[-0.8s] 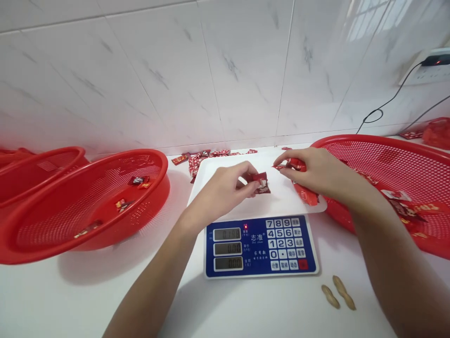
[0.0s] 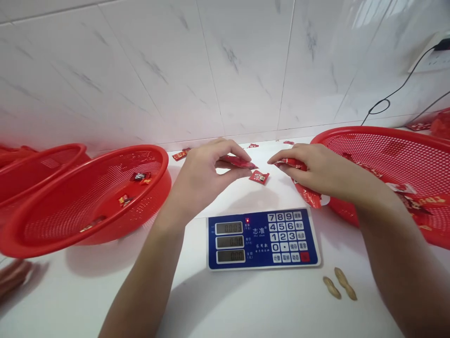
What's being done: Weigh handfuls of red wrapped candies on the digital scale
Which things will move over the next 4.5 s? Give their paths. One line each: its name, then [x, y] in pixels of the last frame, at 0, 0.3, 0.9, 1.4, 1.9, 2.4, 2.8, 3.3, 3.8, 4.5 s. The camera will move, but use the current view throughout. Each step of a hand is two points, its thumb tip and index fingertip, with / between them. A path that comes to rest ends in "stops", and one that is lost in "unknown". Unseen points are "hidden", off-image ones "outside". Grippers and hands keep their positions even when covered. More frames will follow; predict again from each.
dark red candy packet with white emblem: [238, 163] [238, 156] [236, 185] stops
small red candy: hidden hidden hidden [251, 156] [242, 163] stops
long red candy with black and white lettering: [291, 164] [293, 162] [296, 155] [274, 153] [303, 131] [273, 153] [258, 163] [254, 171] [254, 164] [249, 174]
large orange-red snack packet: [309, 194] [309, 192] [308, 189] [294, 199] [313, 172] [293, 184] [296, 196] [297, 193] [304, 188] [277, 167]
left hand: [250, 167]/[251, 165] [247, 159]/[248, 160] [233, 156]/[234, 156] [257, 164]/[258, 159] [227, 165]/[230, 172] [248, 163]/[250, 149] [247, 165]/[249, 168] [246, 170]/[247, 174] [239, 160]/[250, 169] [249, 160]/[249, 147]
right hand: [283, 165]/[267, 165] [286, 164]/[268, 162] [282, 157]/[269, 155] [256, 169]/[256, 159] [282, 138]/[274, 137] [259, 158]/[265, 159] [257, 182]/[258, 172] [261, 174]/[265, 182] [263, 151]/[259, 163] [273, 134]/[268, 136]

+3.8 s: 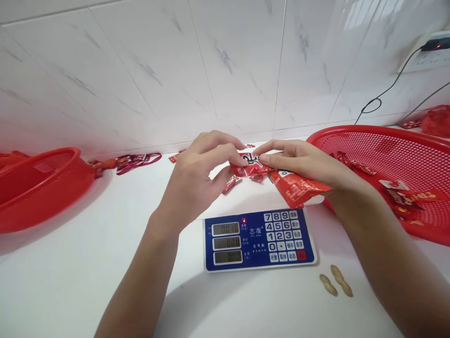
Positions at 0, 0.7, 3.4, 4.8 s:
long red candy with black and white lettering: [249, 164] [245, 177] stops
large orange-red snack packet: [297, 187] [271, 167] [218, 167] [218, 167]
left hand: [232, 161]/[243, 169] [243, 160]/[244, 148] [198, 154]/[202, 157] [215, 163]/[222, 153]
right hand: [256, 152]/[253, 164] [266, 135]/[262, 137] [334, 172]/[331, 176] [279, 183]/[284, 172]

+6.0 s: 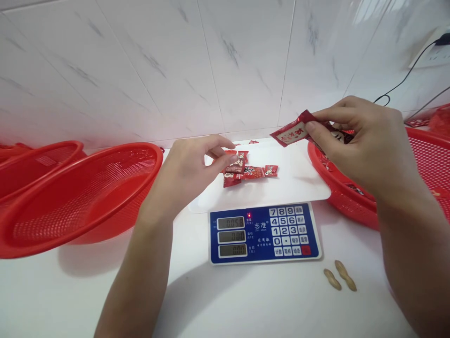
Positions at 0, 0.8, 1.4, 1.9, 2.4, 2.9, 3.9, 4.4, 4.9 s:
small red candy: [271, 171] [271, 171] [271, 171] [271, 171] [271, 171] [271, 171] [271, 171] [271, 171] [273, 180]
long dark red candy with pale label: [293, 131] [270, 169] [270, 169] [270, 169] [270, 169] [262, 169] [262, 170] hidden hidden
bunch of dark red candies: [341, 135] [346, 127] [333, 132] hidden hidden hidden hidden hidden hidden
left hand: [230, 155]/[234, 153] [227, 155]/[233, 150] [228, 155]/[232, 149] [224, 151]/[228, 146] [209, 128]/[201, 119] [259, 193]/[256, 149] [260, 179]/[262, 170] unknown
right hand: [308, 127]/[297, 119] [319, 119]/[316, 100] [309, 126]/[303, 111] unknown

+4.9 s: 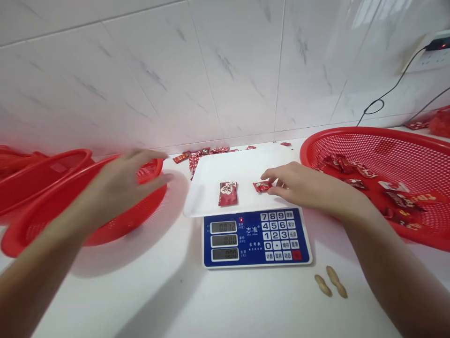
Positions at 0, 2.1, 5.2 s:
left hand: [185, 177]/[183, 165] [167, 182]/[165, 165] [183, 154]/[182, 157]
right hand: [266, 187]/[262, 185] [352, 199]/[345, 204] [357, 203]/[366, 205]

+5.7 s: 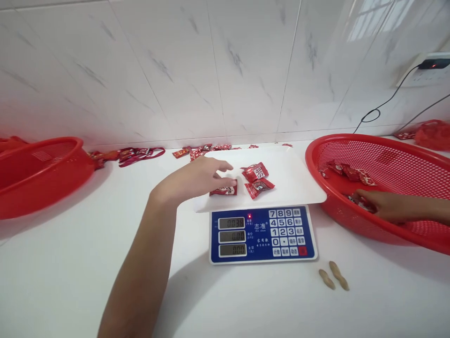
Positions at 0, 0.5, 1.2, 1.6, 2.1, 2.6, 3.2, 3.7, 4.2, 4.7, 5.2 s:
long maroon candy: hidden hidden [239, 176] [236, 185] [236, 185] [236, 185] [236, 185] [236, 185] [236, 185] [243, 175] [240, 175]
long maroon candy: hidden hidden [268, 157] [268, 155] [270, 155] [272, 183] stops
small white and red candy: hidden hidden [280, 144] [280, 144] [282, 143] [282, 143] [280, 144] [239, 183] [240, 195] [237, 188] [237, 188]
left hand: [235, 180]/[231, 174] [235, 181]/[233, 179] [232, 163]/[236, 168] [223, 151]/[227, 152] [225, 156]/[227, 154] [226, 157]/[228, 154] [228, 158]/[229, 155] [228, 159]/[229, 155] [230, 187]/[231, 198] [234, 180]/[233, 189] [234, 179]/[230, 186]

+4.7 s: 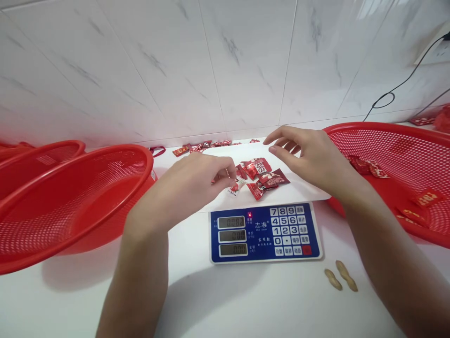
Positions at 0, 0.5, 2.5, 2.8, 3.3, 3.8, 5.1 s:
small orange-red candy: hidden hidden hidden [320, 134] [262, 201] hidden hidden
red packet with round label: hidden hidden [365, 164] [331, 109] [265, 139] [344, 76] [249, 158]
left hand: [231, 178]/[231, 187] [231, 177]/[227, 184] [218, 171]/[213, 167] [220, 171]/[215, 168] [221, 173]/[214, 166] outside/[336, 328] [246, 160]/[242, 169]
right hand: [270, 149]/[263, 147] [269, 152]/[262, 150] [356, 163]/[360, 166] [320, 127]/[309, 122] [263, 142]/[257, 139] [322, 89]/[319, 77] [255, 166]/[251, 163]

